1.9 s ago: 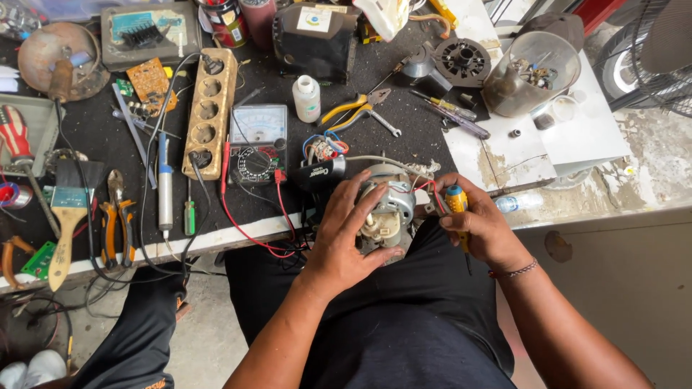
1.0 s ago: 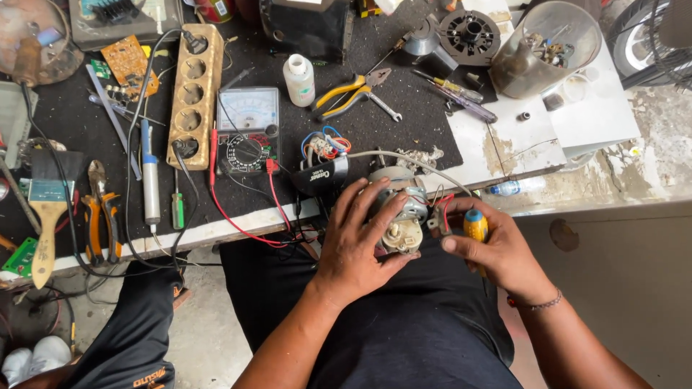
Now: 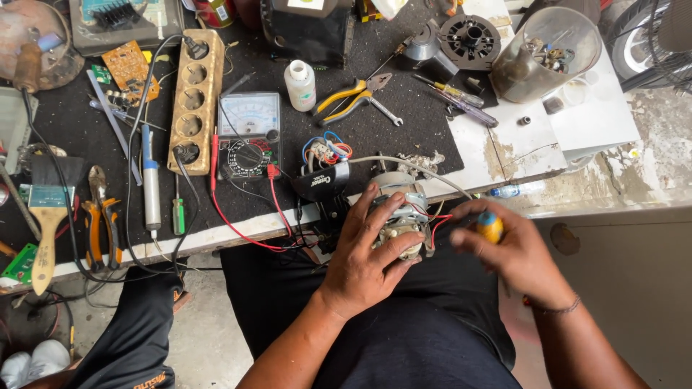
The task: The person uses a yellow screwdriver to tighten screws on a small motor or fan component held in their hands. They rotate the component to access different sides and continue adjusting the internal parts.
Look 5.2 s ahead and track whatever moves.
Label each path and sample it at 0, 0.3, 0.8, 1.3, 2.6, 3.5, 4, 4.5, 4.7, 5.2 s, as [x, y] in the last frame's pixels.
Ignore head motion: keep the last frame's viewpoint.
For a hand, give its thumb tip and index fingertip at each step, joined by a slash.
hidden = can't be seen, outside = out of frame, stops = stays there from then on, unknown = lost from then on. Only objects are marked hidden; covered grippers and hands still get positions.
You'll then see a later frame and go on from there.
yellow screwdriver with blue cap: [491, 230] [504, 134] [468, 116] [461, 106] [465, 119] [528, 174] [484, 244] stops
right hand: [454, 243]/[456, 217] [482, 140]/[486, 126] [459, 125]/[454, 108] [450, 115]/[452, 98] [448, 130]/[454, 123] [491, 181]/[488, 171] [446, 245]/[446, 240] stops

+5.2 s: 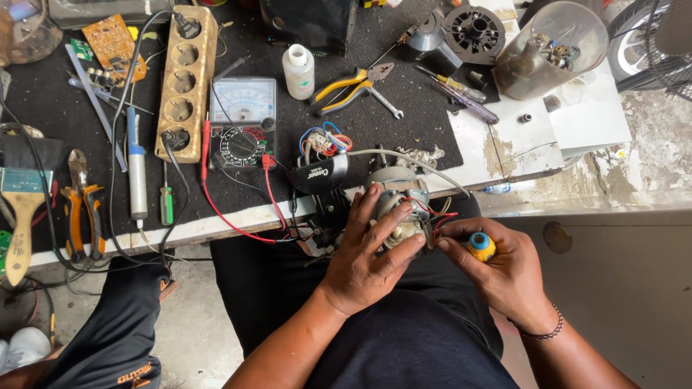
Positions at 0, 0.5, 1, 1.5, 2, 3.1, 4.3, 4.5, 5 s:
yellow screwdriver with blue cap: [481, 247] [493, 246] [463, 250] [457, 250] [463, 248] [530, 179] [511, 184] [517, 188] [524, 209]
right hand: [441, 245]/[443, 238] [452, 241]/[453, 234] [429, 238]/[428, 228] [426, 241]/[424, 231] [429, 243]/[424, 232] [553, 152]/[564, 138] [519, 163]/[534, 147] [517, 178]/[535, 160] [515, 215]/[528, 193]

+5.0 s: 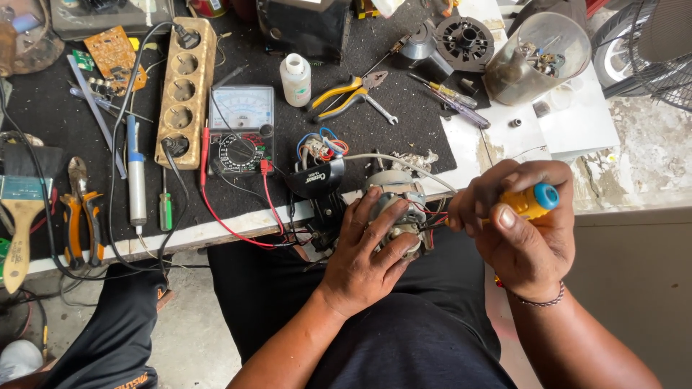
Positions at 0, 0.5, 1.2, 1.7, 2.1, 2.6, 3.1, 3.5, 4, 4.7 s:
yellow screwdriver with blue cap: [510, 207] [500, 186] [447, 184] [446, 181] [444, 180] [445, 183] [448, 182] [450, 181] [447, 186] [443, 187]
right hand: [502, 213]/[514, 192] [513, 183]/[513, 150] [459, 183]/[456, 119] [430, 188]/[439, 126] [435, 184]/[430, 118] [436, 195]/[442, 132] [434, 180]/[430, 123] [433, 189]/[439, 113] [460, 191]/[424, 122] [438, 193]/[410, 131]

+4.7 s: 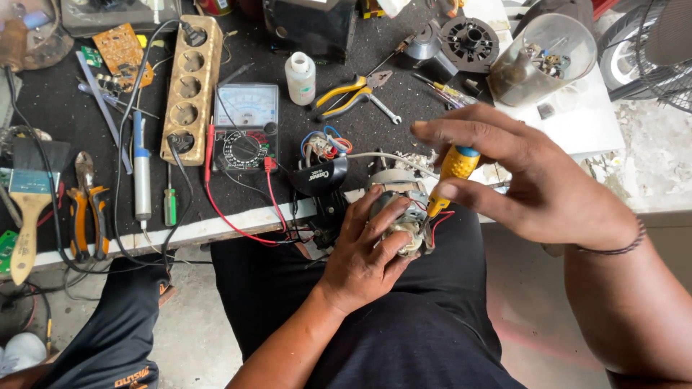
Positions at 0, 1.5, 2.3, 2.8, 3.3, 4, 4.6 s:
left hand: [416, 249]/[404, 238] [417, 251]/[405, 238] [417, 250]/[405, 237] [417, 251]/[404, 238] [418, 250]/[404, 238] [425, 248]/[432, 250] [431, 248]/[439, 249]
right hand: [443, 190]/[416, 127] [430, 185]/[438, 111] [442, 201]/[426, 130] [439, 190]/[431, 131] [445, 195]/[427, 131] [449, 185]/[425, 118] [453, 191]/[425, 123]

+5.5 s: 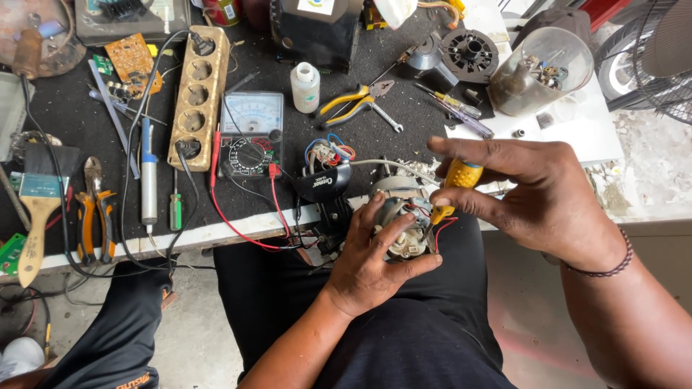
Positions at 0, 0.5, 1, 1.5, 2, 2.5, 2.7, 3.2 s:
yellow screwdriver with blue cap: [452, 190] [475, 247] [450, 245] stops
left hand: [433, 256]/[441, 256] [418, 259]/[440, 256] [368, 217]/[378, 194] outside outside outside outside outside
right hand: [439, 210]/[433, 146] [438, 288]/[441, 194] [408, 272]/[428, 196] stops

